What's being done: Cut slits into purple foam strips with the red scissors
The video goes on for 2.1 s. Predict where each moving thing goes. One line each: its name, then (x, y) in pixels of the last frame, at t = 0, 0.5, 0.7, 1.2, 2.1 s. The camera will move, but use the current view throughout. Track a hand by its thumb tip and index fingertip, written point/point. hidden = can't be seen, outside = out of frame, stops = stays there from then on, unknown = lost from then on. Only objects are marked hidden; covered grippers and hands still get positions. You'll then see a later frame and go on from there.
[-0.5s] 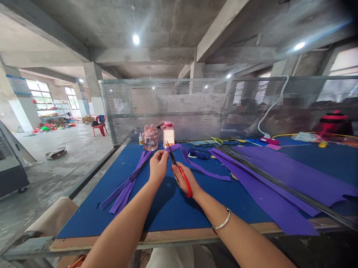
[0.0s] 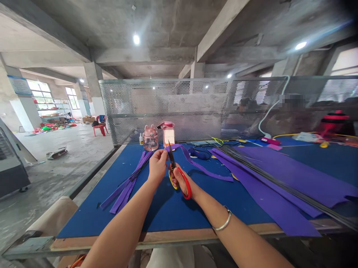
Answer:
right hand: (174, 167)/(168, 170) (173, 165)/(171, 172) (172, 165)/(171, 172) (173, 168)/(169, 170) (167, 167)/(171, 172)

